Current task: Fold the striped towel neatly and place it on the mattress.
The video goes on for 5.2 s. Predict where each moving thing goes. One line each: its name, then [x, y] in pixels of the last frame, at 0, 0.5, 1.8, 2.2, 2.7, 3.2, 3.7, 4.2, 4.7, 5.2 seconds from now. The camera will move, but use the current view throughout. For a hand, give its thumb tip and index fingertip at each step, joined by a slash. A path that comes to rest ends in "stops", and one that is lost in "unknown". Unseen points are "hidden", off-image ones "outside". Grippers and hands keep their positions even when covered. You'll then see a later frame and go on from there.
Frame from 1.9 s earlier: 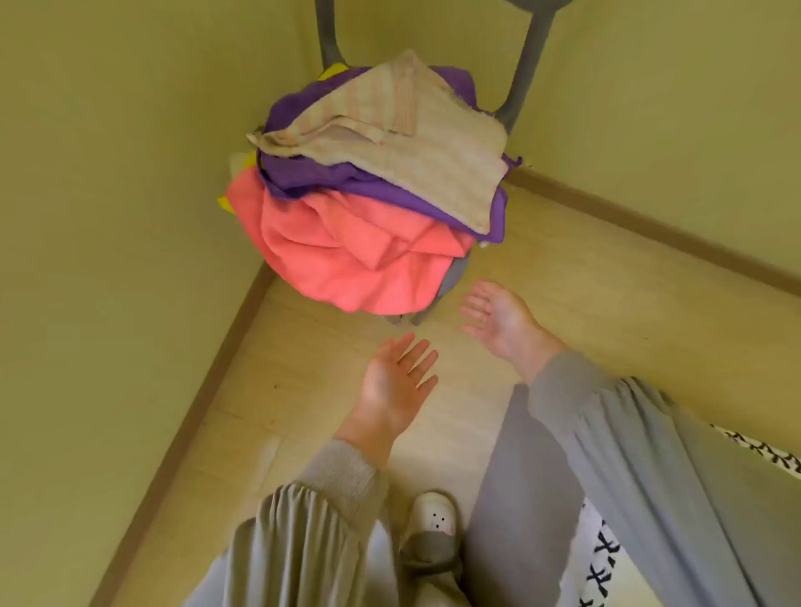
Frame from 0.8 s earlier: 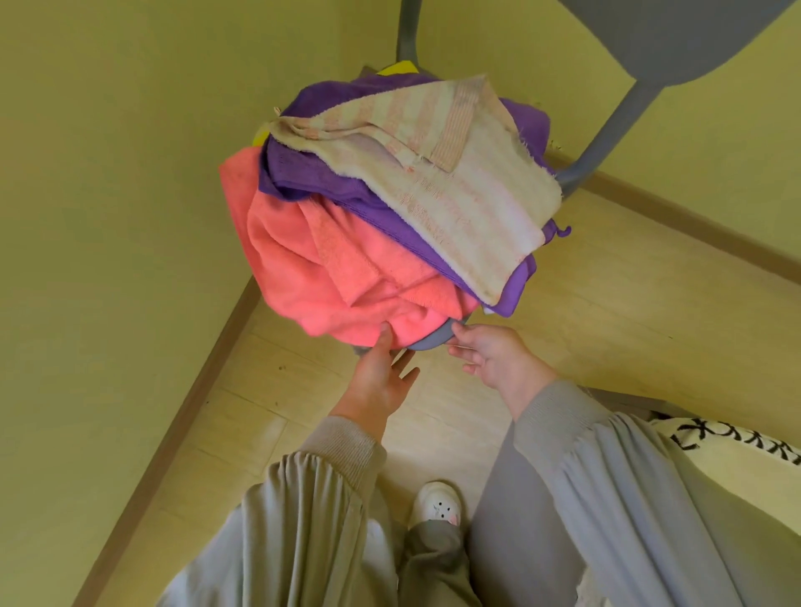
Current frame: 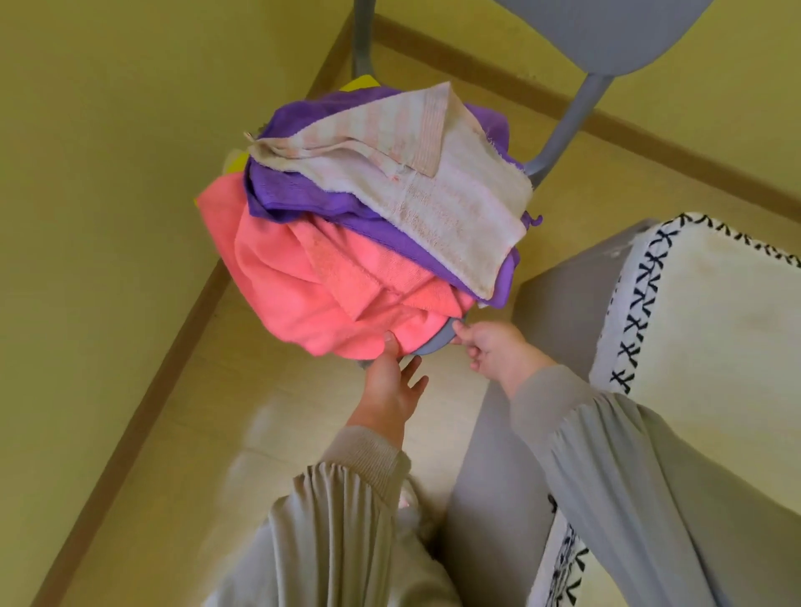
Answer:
pink and white striped towel: [416, 175] [416, 175] [480, 414] [441, 358] [452, 386] outside hidden hidden hidden hidden
gray plastic chair: [432, 175] [421, 288] [525, 341] stops
left hand: [395, 332]/[405, 338] [439, 428]/[450, 422] [463, 465]/[452, 420] [413, 396]/[386, 349] [435, 412]/[413, 369] unknown
right hand: [450, 325]/[457, 332] [490, 403]/[499, 413] [539, 432]/[521, 385] [435, 382]/[425, 334] [457, 357]/[472, 379] unknown

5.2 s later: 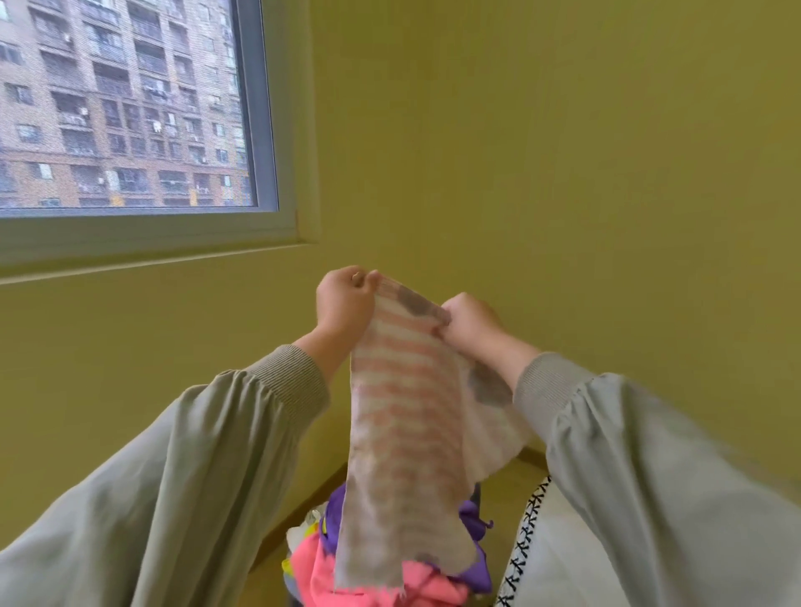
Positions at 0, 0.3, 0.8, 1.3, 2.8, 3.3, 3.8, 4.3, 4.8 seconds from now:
pink and white striped towel: [411, 426] [412, 406] [457, 422] [588, 605] outside outside [572, 578] [574, 599] outside
left hand: [372, 269]/[365, 293] [351, 269]/[343, 295] [374, 291]/[391, 312] [473, 382]/[469, 396] [491, 521]/[494, 517] [510, 463]/[505, 463] [498, 512]/[503, 510] [475, 599]/[482, 586] outside
right hand: [435, 327]/[446, 338] [520, 320]/[506, 328] [555, 303]/[546, 306] [725, 417]/[710, 419] [667, 583]/[647, 568] [651, 504]/[644, 494] [665, 564]/[653, 556] outside outside

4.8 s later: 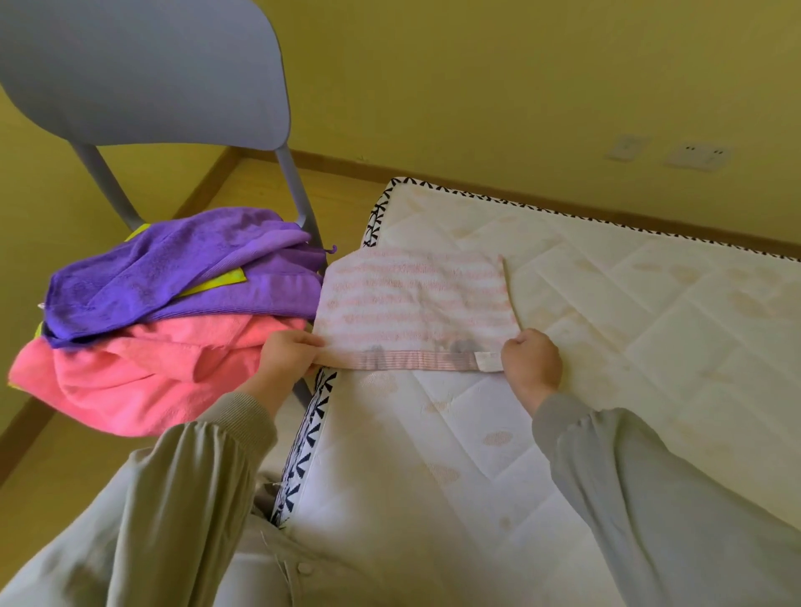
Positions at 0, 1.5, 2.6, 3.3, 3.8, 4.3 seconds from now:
pink and white striped towel: [418, 310] [418, 310] [384, 305] [396, 222] [399, 236] [381, 168]
left hand: [313, 355]/[320, 346] [397, 323]/[389, 290] [370, 285]/[369, 286] [345, 79]/[336, 114] [289, 7]/[284, 34] [176, 4]/[225, 2]
right hand: [518, 348]/[511, 355] [486, 279]/[506, 260] [412, 222]/[407, 224] [421, 63]/[450, 100] [484, 10]/[491, 32] outside

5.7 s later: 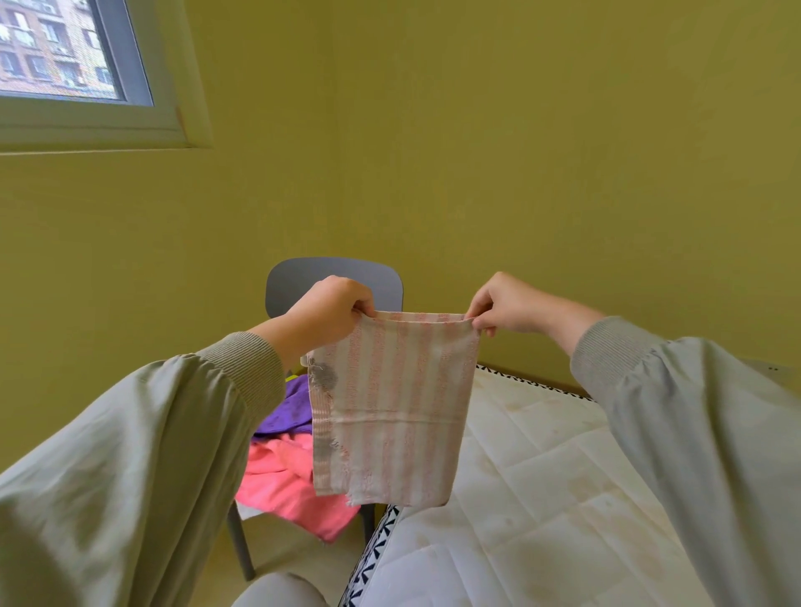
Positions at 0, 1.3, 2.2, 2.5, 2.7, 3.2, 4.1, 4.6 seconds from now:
pink and white striped towel: [393, 407] [434, 375] [452, 359] [469, 440] [465, 464] [460, 474] [458, 464] [455, 469]
left hand: [348, 307]/[368, 314] [346, 326]/[350, 322] [363, 305]/[373, 305] [376, 337]/[384, 337] [389, 367]/[398, 373] [402, 402]/[411, 402] [418, 495]/[416, 481] [406, 489]/[400, 478]
right hand: [478, 324]/[470, 328] [497, 287]/[491, 293] [516, 276]/[516, 284] [521, 314]/[521, 321] [512, 355]/[519, 367] [496, 398]/[495, 407] [516, 492]/[514, 486] [521, 501]/[519, 501]

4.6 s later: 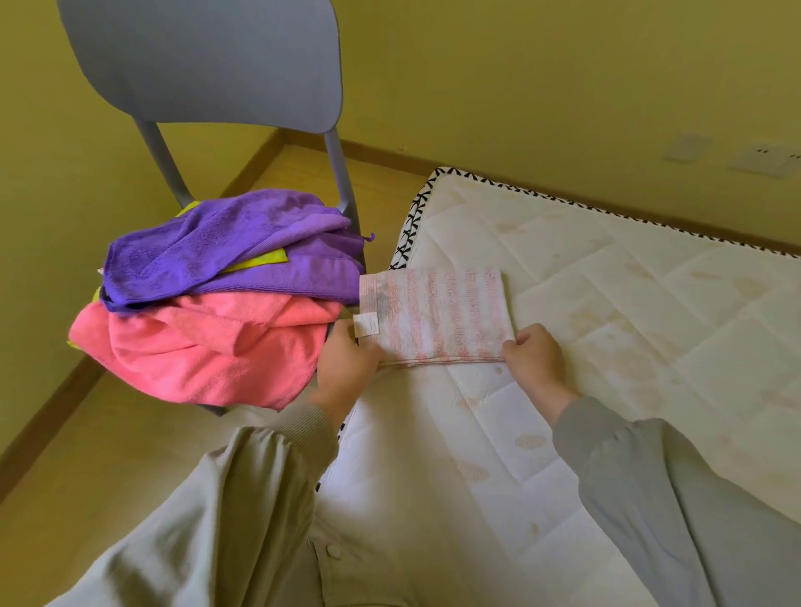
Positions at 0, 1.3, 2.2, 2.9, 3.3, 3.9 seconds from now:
pink and white striped towel: [434, 317] [439, 318] [412, 269] [442, 369] stops
left hand: [372, 347]/[364, 332] [420, 322]/[410, 288] [403, 188]/[378, 217] [402, 309]/[399, 288] [432, 375]/[426, 334] [464, 455]/[470, 409]
right hand: [514, 346]/[512, 347] [483, 305]/[496, 301] [459, 225]/[485, 227] [515, 281]/[524, 254] [455, 364]/[461, 328] [486, 333]/[494, 335]

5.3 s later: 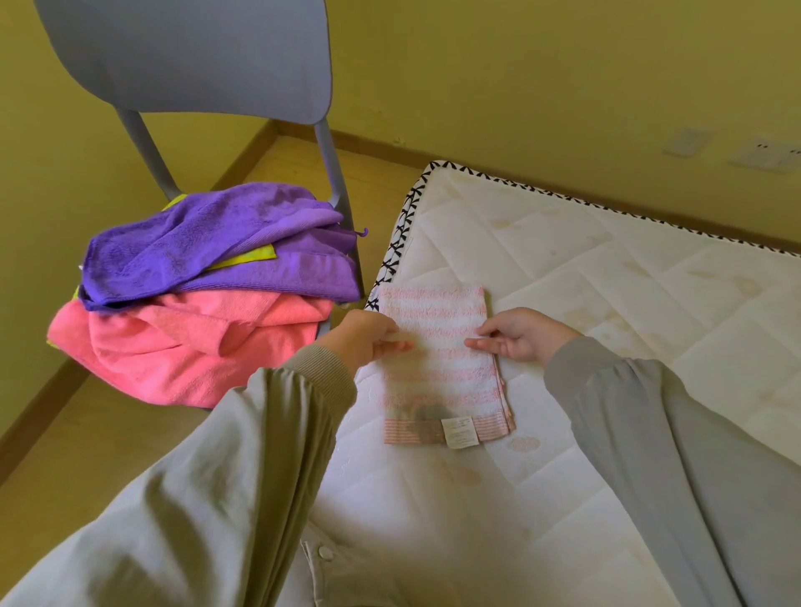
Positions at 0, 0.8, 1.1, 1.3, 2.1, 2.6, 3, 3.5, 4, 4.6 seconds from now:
pink and white striped towel: [441, 363] [434, 351] [433, 353] [431, 354] [424, 360] [431, 356] [439, 358] [444, 347] [482, 256] [462, 216]
left hand: [394, 332]/[386, 325] [391, 334]/[388, 312] [401, 346]/[375, 330] [389, 357]/[371, 328] [411, 352]/[407, 313] [407, 354]/[396, 302] [417, 353]/[403, 358] [420, 352]/[418, 355] [420, 279]/[410, 256] [424, 266]/[412, 235]
right hand: [477, 336]/[474, 331] [469, 333]/[473, 313] [468, 325]/[479, 327] [472, 339]/[483, 322] [440, 353]/[444, 324] [455, 347]/[485, 317] [470, 326]/[490, 335] [454, 348]/[453, 342] [502, 260]/[501, 244] [480, 221]/[478, 217]

